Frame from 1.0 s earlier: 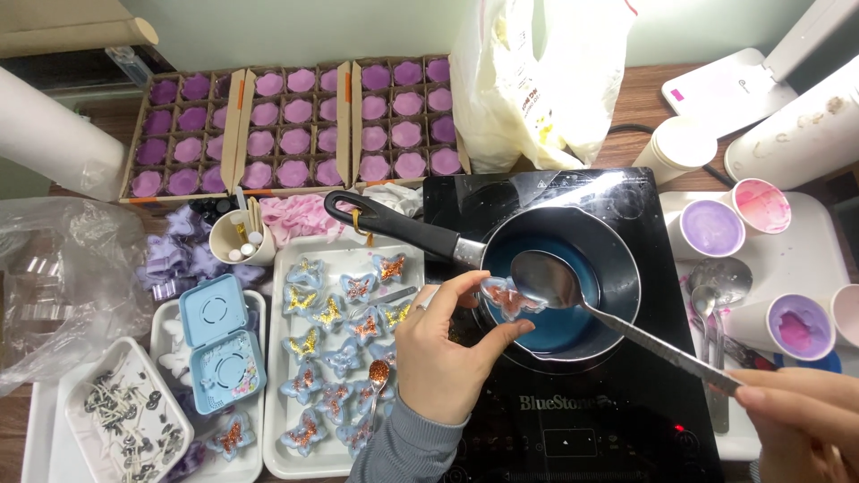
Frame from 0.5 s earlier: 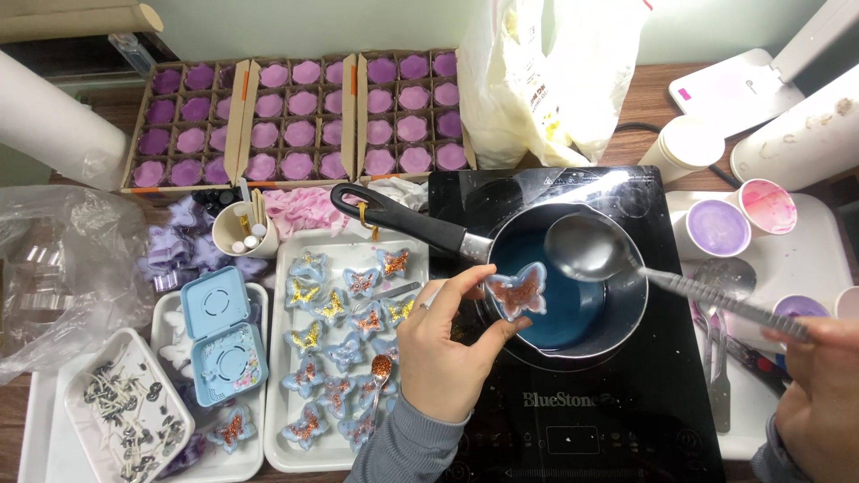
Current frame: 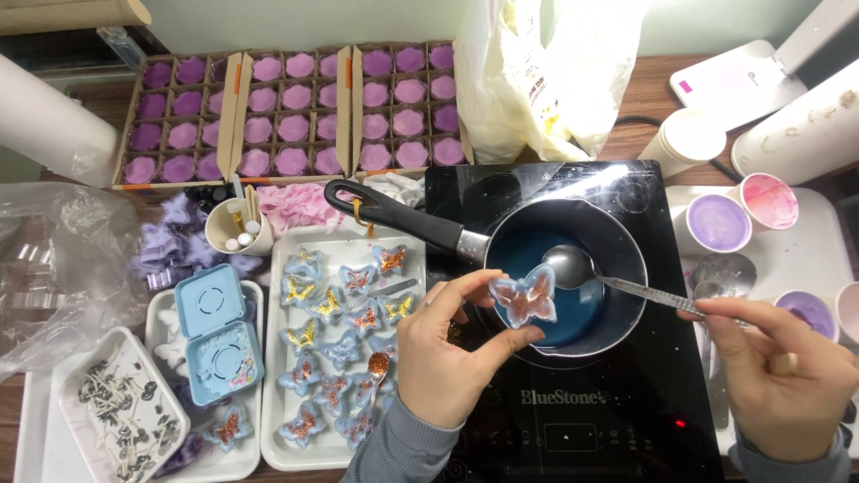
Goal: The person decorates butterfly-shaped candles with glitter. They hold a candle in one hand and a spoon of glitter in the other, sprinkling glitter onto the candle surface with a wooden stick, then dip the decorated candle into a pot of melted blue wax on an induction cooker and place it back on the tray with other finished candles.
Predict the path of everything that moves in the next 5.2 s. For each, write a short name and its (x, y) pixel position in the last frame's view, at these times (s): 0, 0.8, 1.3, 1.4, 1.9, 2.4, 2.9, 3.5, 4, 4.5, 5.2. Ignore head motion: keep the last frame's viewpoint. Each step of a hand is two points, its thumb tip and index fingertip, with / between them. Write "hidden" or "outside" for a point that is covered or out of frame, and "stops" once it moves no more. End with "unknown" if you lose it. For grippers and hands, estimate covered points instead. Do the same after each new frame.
blue butterfly candle with orange glitter: (523, 298) (518, 304) (515, 291) (514, 288) (512, 286) (517, 282) (522, 275) (527, 274) (529, 289) (524, 303) (515, 301)
long metal spoon: (628, 288) (610, 294) (593, 301) (593, 302) (595, 302) (602, 322) (606, 343) (601, 364) (605, 315) (598, 317) (611, 306)
flat wooden stick: (782, 364) (727, 354) (698, 366) (694, 367) (704, 369) (739, 411) (749, 474) outside (729, 379) (717, 365) (757, 349)
left hand: (537, 336)/(499, 277) (526, 341)/(495, 279) (506, 320)/(497, 264) (503, 318)/(493, 263) (520, 322)/(483, 270) (526, 314)/(493, 266) (531, 312)/(499, 266) (536, 310)/(505, 266) (540, 328)/(506, 278) (534, 342)/(495, 285) (516, 337)/(490, 278)
right hand: (713, 314)/(712, 303) (664, 318)/(663, 299) (634, 332)/(636, 314) (632, 336)/(634, 317) (638, 335)/(642, 316) (659, 346)/(666, 327) (667, 386)/(670, 369) (690, 423)/(669, 405) (662, 334)/(667, 316) (650, 331)/(653, 315) (683, 318)/(679, 302)

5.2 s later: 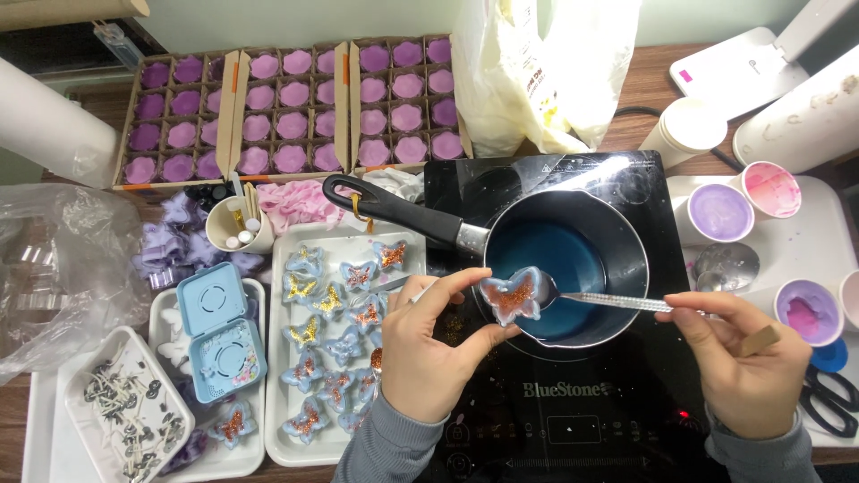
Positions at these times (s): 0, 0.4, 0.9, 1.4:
blue butterfly candle with orange glitter: (511, 297) (505, 292) (470, 328) (420, 350)
long metal spoon: (609, 301) (614, 288) (586, 291) (582, 284)
flat wooden stick: (756, 341) (787, 347) (717, 346) (717, 359)
left hand: (512, 333)/(486, 274) (512, 331)/(481, 275) (463, 359)/(446, 298) (415, 380)/(396, 318)
right hand: (681, 312)/(677, 295) (704, 306)/(703, 296) (651, 316)/(655, 299) (659, 332)/(657, 304)

